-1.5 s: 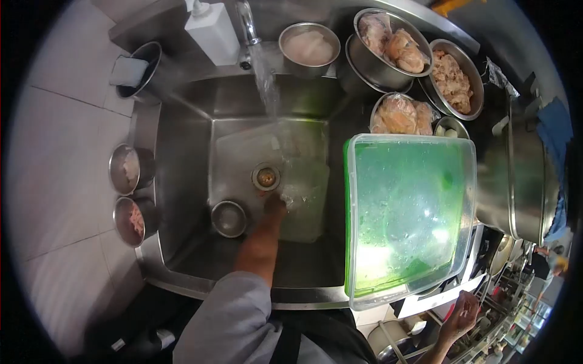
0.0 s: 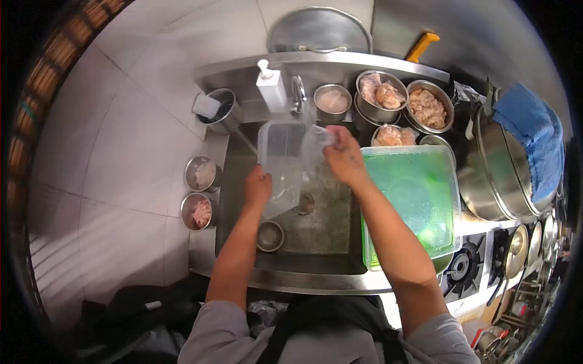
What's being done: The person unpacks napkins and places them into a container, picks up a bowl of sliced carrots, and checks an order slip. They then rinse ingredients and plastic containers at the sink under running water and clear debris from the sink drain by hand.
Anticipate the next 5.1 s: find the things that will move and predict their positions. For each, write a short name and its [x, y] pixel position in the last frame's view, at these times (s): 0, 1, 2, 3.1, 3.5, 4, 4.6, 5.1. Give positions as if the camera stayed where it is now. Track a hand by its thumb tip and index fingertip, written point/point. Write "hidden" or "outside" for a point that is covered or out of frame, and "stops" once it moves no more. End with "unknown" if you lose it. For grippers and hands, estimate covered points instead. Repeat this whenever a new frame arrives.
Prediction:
clear rectangular plastic container: [281, 168] [285, 149] [304, 150] [283, 162] [289, 163] [289, 166] [290, 173] [311, 164]
small clear plastic bag: [315, 147] [338, 192] hidden hidden hidden hidden hidden hidden
left hand: [266, 173]/[262, 171] [268, 158]/[266, 151] [273, 146]/[278, 139] [268, 168]/[263, 164] [277, 171]/[271, 165] [278, 174]/[274, 169] [277, 161]/[278, 154] [310, 159]/[304, 157]
right hand: [324, 145]/[329, 130] [323, 160]/[327, 149] [288, 151]/[293, 154] [302, 148]/[302, 148] [306, 153]/[304, 156] [307, 157]/[307, 157] [314, 165]/[322, 157] [319, 173]/[330, 170]

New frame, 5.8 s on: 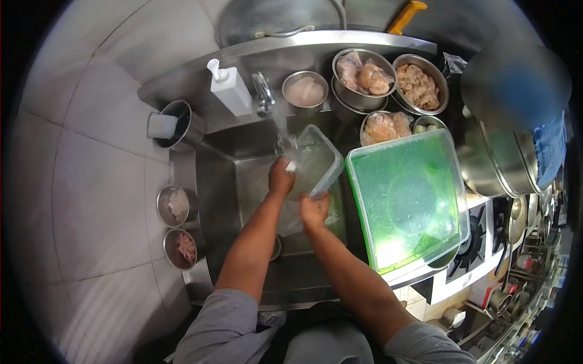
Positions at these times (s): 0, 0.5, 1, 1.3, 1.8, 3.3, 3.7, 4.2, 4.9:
clear rectangular plastic container: [312, 166] [309, 166] [308, 169] [309, 172] [290, 195] [408, 192] [383, 168] [388, 170] [439, 219]
clear narrow plastic lid: hidden hidden hidden hidden hidden [271, 184] [271, 184] [271, 186] [303, 166]
small clear plastic bag: hidden hidden hidden hidden hidden [397, 287] [389, 260] [395, 257] [431, 306]
left hand: [297, 167]/[290, 160] [303, 156]/[291, 154] [301, 151]/[295, 148] [302, 152]/[296, 150] [272, 176]/[269, 168] [285, 198]/[290, 198] [281, 187]/[286, 187] [292, 199]/[288, 198] [285, 184]/[283, 180]
right hand: [302, 191]/[318, 188] [298, 196]/[314, 190] [299, 201]/[317, 193] [299, 205]/[316, 197] [296, 226]/[313, 210] [430, 240]/[404, 242] [439, 229]/[418, 222] [448, 230]/[430, 218] [441, 300]/[441, 272]

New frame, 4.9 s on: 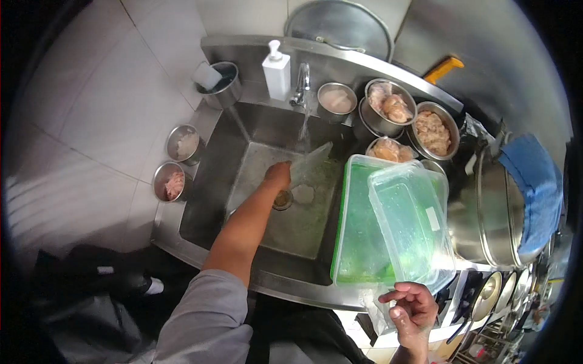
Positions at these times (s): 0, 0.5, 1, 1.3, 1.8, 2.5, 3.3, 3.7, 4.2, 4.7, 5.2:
clear rectangular plastic container: [412, 227] [413, 233] [442, 228] [449, 237] [423, 223] stops
clear narrow plastic lid: [308, 164] [269, 208] [332, 252] [386, 246] [396, 233] [397, 229] stops
small clear plastic bag: [381, 312] [453, 289] [447, 304] [439, 320] [431, 340] [257, 325] hidden hidden hidden hidden hidden
left hand: [286, 171]/[286, 168] [222, 219]/[239, 212] [279, 259]/[316, 261] [364, 238]/[385, 237] [377, 236]/[385, 206] [251, 328]/[251, 323] [267, 249]/[268, 244] [291, 118]/[287, 125] [283, 139]/[278, 130] [272, 189]/[269, 176] [275, 187]/[273, 177]
right hand: [393, 307]/[400, 281] [449, 286]/[458, 281] [480, 283]/[479, 274] [476, 296]/[475, 285] [467, 308]/[467, 296] [279, 344]/[280, 332] [326, 300]/[327, 298] [327, 293]/[331, 294] [327, 300]/[331, 301] [325, 292]/[329, 292] [324, 287]/[328, 288]

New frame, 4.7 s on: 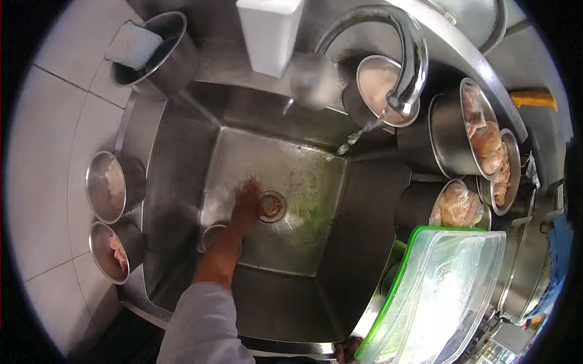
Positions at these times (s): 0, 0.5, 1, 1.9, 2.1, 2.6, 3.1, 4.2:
round metal drain strainer: [271, 207] [271, 207] [271, 207] [271, 207] [271, 207] [271, 207] [270, 208] [240, 361]
left hand: [258, 197]/[252, 178] [261, 196]/[257, 180] [306, 176]/[303, 157] [298, 232]/[306, 213] [309, 229]/[312, 210] [267, 235]/[267, 219] [270, 223]/[269, 215] outside
right hand: [337, 342]/[342, 341] [336, 338]/[340, 337] [341, 337]/[345, 337] [342, 341]/[346, 341] [341, 341]/[345, 341] [340, 341]/[344, 342] [339, 341]/[344, 344] [337, 354]/[343, 354]

